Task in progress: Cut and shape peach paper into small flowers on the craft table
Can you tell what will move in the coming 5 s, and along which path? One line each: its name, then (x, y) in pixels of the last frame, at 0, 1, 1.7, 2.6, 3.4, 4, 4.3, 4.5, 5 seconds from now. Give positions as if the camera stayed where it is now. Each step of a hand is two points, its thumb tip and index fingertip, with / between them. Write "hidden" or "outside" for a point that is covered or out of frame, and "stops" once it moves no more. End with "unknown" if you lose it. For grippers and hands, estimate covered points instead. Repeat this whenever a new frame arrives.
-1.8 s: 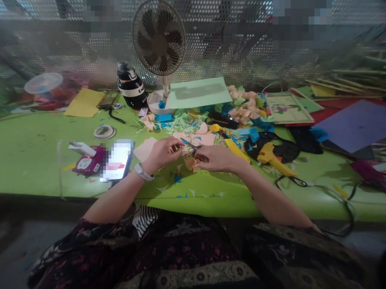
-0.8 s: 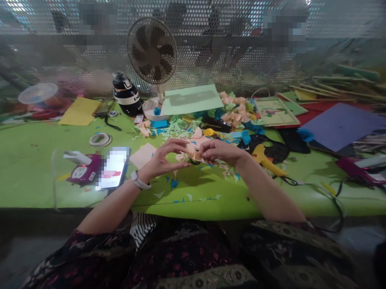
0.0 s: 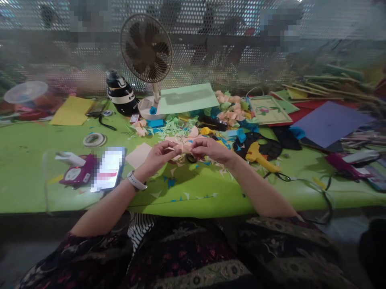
peach paper flower: (184, 148) (179, 146) (180, 147) (175, 143) stops
yellow hot glue gun: (258, 156) (256, 154) (276, 145) (201, 144) (197, 149) stops
right hand: (191, 151)/(193, 151) (260, 164)/(261, 154) (268, 152)/(265, 150) (191, 157)/(195, 157) (188, 157)/(188, 153) (189, 158)/(190, 156) (188, 158)/(191, 158) stops

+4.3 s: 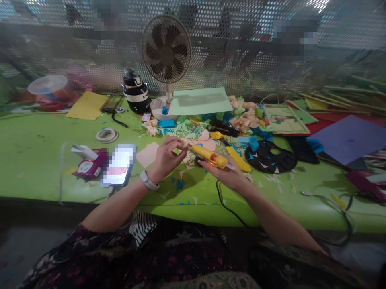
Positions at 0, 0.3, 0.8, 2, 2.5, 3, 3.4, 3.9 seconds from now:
peach paper flower: (186, 144) (186, 144) (186, 144) (186, 144) (185, 144) (187, 142) (193, 146) (190, 160)
yellow hot glue gun: (209, 155) (209, 155) (209, 156) (218, 160) (266, 159) (266, 162) (269, 167) (269, 167)
left hand: (188, 149)/(183, 151) (188, 149)/(183, 152) (188, 149)/(183, 152) (184, 145)/(180, 151) (184, 145)/(180, 149) (185, 144)/(182, 148) (188, 147)/(186, 151) (180, 140)/(179, 142)
right hand: (200, 162)/(202, 162) (199, 163)/(202, 162) (199, 163)/(202, 164) (211, 166)/(214, 166) (256, 165)/(270, 151) (266, 164)/(267, 158) (204, 155)/(203, 149) (194, 161)/(192, 160)

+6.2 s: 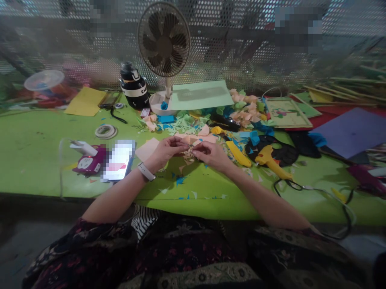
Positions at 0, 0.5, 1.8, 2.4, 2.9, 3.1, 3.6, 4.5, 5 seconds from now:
left hand: (190, 148)/(186, 145) (190, 148)/(185, 144) (195, 149)/(191, 150) stops

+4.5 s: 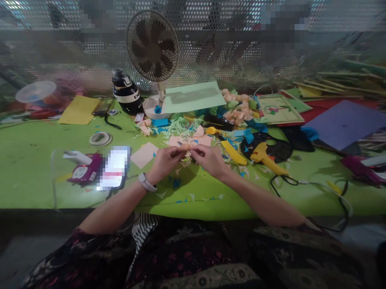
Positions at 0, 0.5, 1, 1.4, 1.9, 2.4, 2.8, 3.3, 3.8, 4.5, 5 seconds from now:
right hand: (191, 151)/(189, 154) (191, 150)/(189, 153) (191, 151)/(188, 151) (190, 152)/(191, 147) (192, 151)/(194, 143) (194, 150)/(193, 145) (194, 150)/(193, 148) (193, 149)/(192, 149) (193, 148)/(191, 149) (192, 149)/(190, 148) (190, 153)/(187, 153)

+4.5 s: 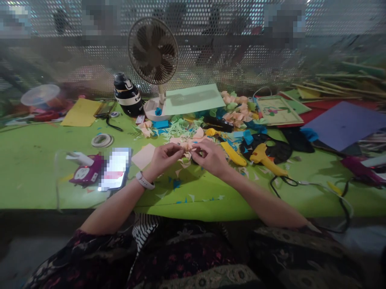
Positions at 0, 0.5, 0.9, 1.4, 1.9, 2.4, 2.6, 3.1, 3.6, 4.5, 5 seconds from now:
right hand: (191, 151)/(190, 149) (190, 154)/(187, 154) stops

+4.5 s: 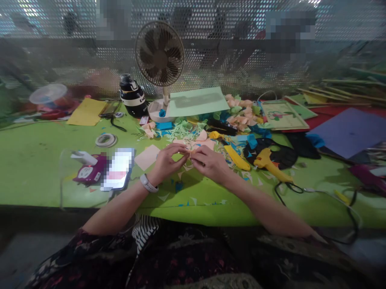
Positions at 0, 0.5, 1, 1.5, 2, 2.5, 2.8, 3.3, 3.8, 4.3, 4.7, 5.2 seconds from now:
peach paper flower: (189, 152) (191, 152) (189, 146) (190, 147) (190, 149) (202, 134) (195, 163) (220, 98) stops
left hand: (189, 155)/(189, 154) (188, 157)/(188, 153) (185, 148)/(184, 146) (186, 151)/(184, 155) (184, 153)/(182, 157) (182, 147)/(176, 155) (183, 148)/(177, 156) (183, 149)/(177, 157) (196, 174)/(188, 179) (191, 163)/(184, 169) (186, 156)/(180, 162) (184, 154)/(179, 160)
right hand: (193, 159)/(189, 159) (193, 157)/(191, 157) (197, 151)/(192, 149) (198, 152)/(197, 144) (197, 153)/(197, 156) (209, 139)/(209, 141) (203, 162)/(206, 163) (215, 133)/(215, 135) (203, 136)/(205, 139) (201, 138)/(205, 142) stops

